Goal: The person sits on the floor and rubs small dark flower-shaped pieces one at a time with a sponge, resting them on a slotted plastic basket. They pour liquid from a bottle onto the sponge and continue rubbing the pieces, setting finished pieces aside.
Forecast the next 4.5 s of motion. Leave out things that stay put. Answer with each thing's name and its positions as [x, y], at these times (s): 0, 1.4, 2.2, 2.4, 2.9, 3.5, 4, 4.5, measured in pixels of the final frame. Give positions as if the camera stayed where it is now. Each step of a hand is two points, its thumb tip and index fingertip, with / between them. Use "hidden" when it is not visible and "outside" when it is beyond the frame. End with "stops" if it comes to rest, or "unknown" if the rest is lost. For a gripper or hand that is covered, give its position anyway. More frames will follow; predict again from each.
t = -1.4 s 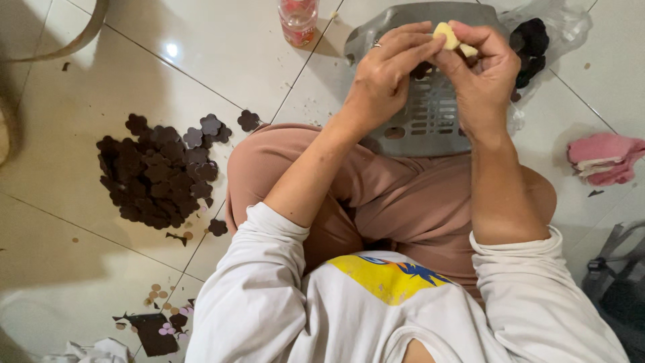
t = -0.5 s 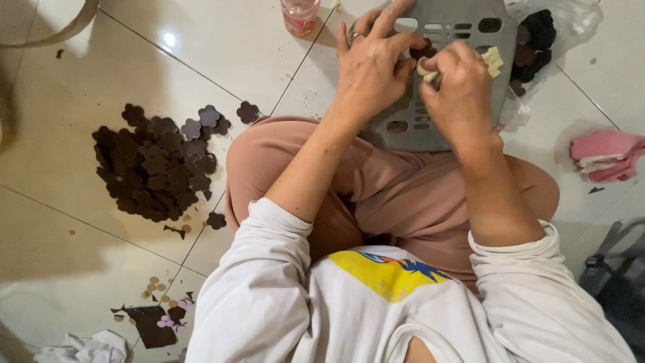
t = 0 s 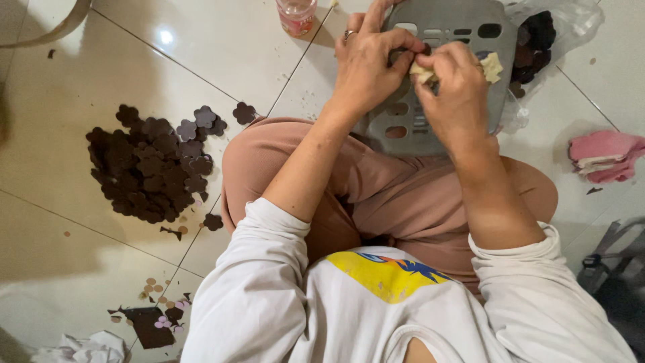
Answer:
yellow sponge: [422, 72] [443, 92] [522, 27] [517, 23] [460, 40] [488, 27] [483, 39] [482, 41]
dark flower-shaped piece: [422, 52] [425, 64] [430, 64] [429, 52] [436, 45] [429, 41] [425, 39] [421, 39]
left hand: [409, 58]/[416, 47] [408, 62]/[418, 51] [422, 72]/[431, 53] [432, 59]/[432, 42] [427, 53]/[440, 27] [419, 46]/[434, 21] [415, 48]/[426, 23] [410, 46]/[422, 20]
right hand: [420, 78]/[425, 62] [441, 90]/[444, 82] [542, 24]/[537, 3] [537, 22]/outside [454, 46]/[463, 24] [473, 31]/[482, 19] [471, 42]/[475, 32] [466, 43]/[474, 37]

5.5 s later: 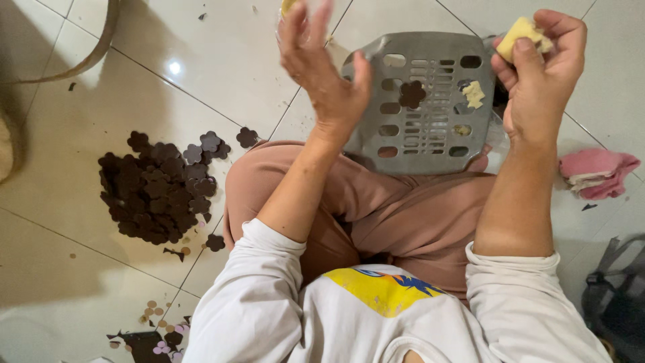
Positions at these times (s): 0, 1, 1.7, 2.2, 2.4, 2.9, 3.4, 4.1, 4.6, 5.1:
yellow sponge: [521, 39] [445, 54] [435, 61] [442, 63] [440, 68] [445, 63] [451, 64] [441, 78] [427, 84] [420, 95]
plastic bottle with yellow cap: [298, 25] [353, 24] [348, 28] [333, 21] [319, 25] [324, 30] [324, 38] stops
left hand: [354, 50]/[318, 6] [361, 43]/[376, 9] [379, 33]/[397, 20] [349, 35]/outside [340, 30]/outside [349, 23]/outside [336, 23]/[299, 3] [396, 87]/[395, 72] [396, 86]/[397, 74] [397, 97]/[404, 81]
right hand: [521, 39]/[542, 16] [441, 62]/[449, 44] [429, 61]/[432, 48] [439, 70]/[444, 51] [436, 78]/[441, 59] [438, 74]/[446, 54] [442, 75]/[451, 53] [441, 85]/[434, 73] [434, 86]/[429, 78] [424, 93]/[426, 84]

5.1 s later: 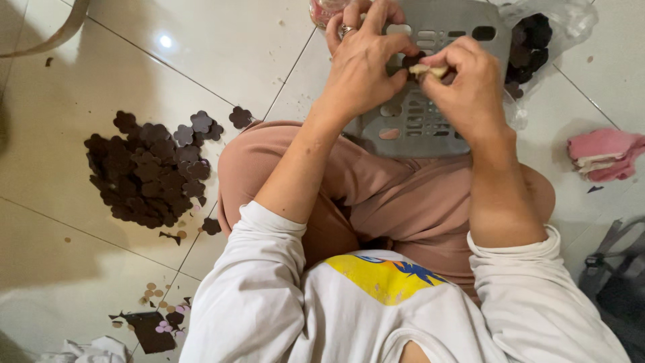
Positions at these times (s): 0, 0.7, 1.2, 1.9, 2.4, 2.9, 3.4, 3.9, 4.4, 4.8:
yellow sponge: [428, 71] [435, 73] [439, 72] [478, 54] [445, 66] [463, 59] [440, 64] [444, 71] [463, 58] [449, 69]
dark flower-shaped piece: [413, 63] [415, 64] [415, 65] [420, 61] [422, 58] [420, 58] [421, 55] [424, 56] stops
left hand: [403, 73]/[411, 54] [404, 73]/[411, 54] [402, 75]/[410, 56] [411, 76]/[402, 60] [407, 64]/[413, 53] [399, 60]/[426, 37] [416, 74]/[413, 53] [417, 73]/[413, 56] [411, 65]/[412, 56] [415, 66]/[411, 57]
right hand: [433, 68]/[435, 58] [436, 72]/[436, 63] [427, 77]/[429, 66] [467, 57]/[475, 49] [444, 67]/[444, 58] [457, 61]/[464, 53] [442, 65]/[444, 59] [441, 73]/[444, 63] [457, 60]/[462, 48] [450, 69]/[449, 58]

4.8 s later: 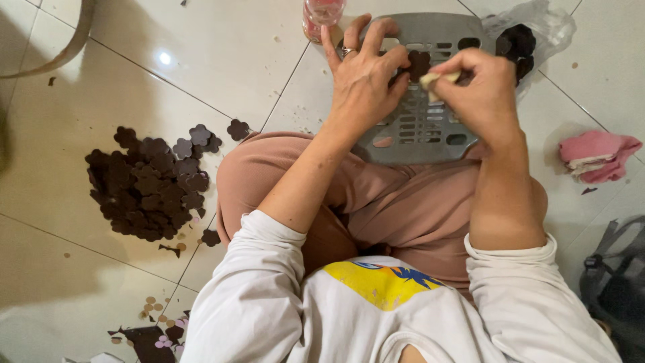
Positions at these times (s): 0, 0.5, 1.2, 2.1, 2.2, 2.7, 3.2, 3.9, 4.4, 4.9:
yellow sponge: [437, 79] [450, 64] [450, 43] outside outside outside outside outside stops
dark flower-shaped piece: [417, 65] [419, 65] [417, 60] [400, 65] [388, 74] hidden hidden hidden hidden hidden
left hand: [405, 77]/[401, 68] [404, 76]/[401, 67] [403, 75]/[400, 69] [395, 76]/[393, 56] [387, 81]/[384, 67] [156, 169]/[142, 160] [450, 104]/[469, 83] [498, 90]/[509, 53] [491, 87]/[499, 59] [494, 74]/[503, 55]
right hand: [438, 78]/[438, 68] [440, 67]/[441, 59] [448, 45]/[447, 35] outside outside unknown

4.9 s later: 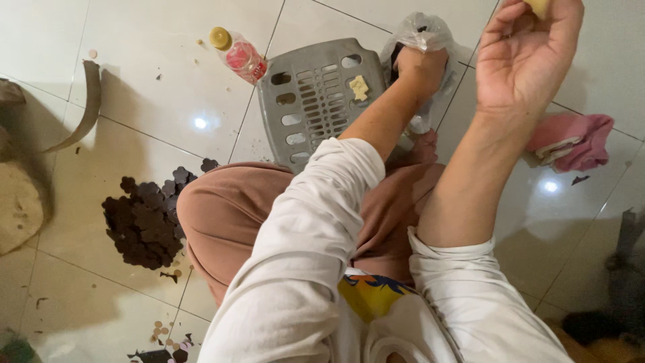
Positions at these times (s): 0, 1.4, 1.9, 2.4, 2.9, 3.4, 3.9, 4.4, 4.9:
yellow sponge: [538, 7] outside outside [469, 2] [471, 3] [470, 8] [471, 7] [449, 12] [449, 18]
left hand: [423, 76]/[431, 57] [324, 63]/[323, 28] [317, 38]/[318, 32] [319, 33]/[316, 26] [317, 31]/[323, 31] [325, 39]/[324, 20] [344, 54]/[351, 41] [311, 99]/[302, 65] [320, 97]/[312, 89]
right hand: outside outside outside outside outside outside outside outside [463, 9]/[462, 5]

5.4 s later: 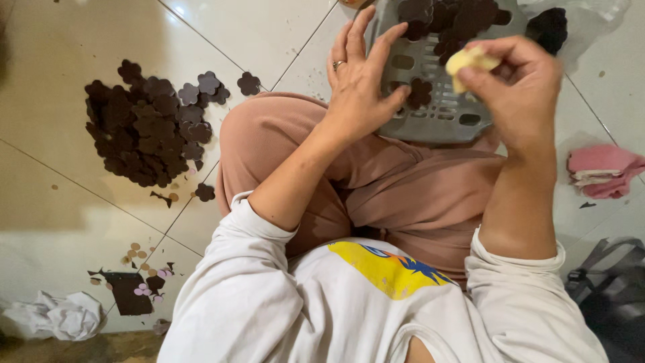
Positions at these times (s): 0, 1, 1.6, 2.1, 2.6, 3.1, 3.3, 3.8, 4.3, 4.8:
yellow sponge: [469, 64] [460, 93] [513, 54] [518, 35] [518, 32] [515, 32] [506, 38] [437, 71] [475, 58] [452, 59]
dark flower-shaped piece: [418, 94] [426, 93] [410, 74] [385, 55] hidden hidden hidden hidden hidden hidden
dark flower-shaped piece: hidden hidden hidden hidden hidden hidden [436, 65] [410, 70] [421, 68] [411, 71]
left hand: [403, 93]/[406, 31] [411, 94]/[414, 37] [418, 83]/[413, 53] [409, 62]/[401, 51] outside [441, 31]/[457, 12] [441, 36]/[444, 23] [401, 72]/[401, 62] [409, 77]/[410, 63] [405, 79]/[405, 70]
right hand: [466, 70]/[476, 54] [457, 92]/[461, 85] [509, 55]/[520, 48] [510, 37]/[524, 26] [506, 28]/[521, 23] [503, 28]/[522, 17] [489, 37]/[504, 25] [428, 82]/[428, 38] [467, 50]/[479, 36] [438, 65]/[454, 33]

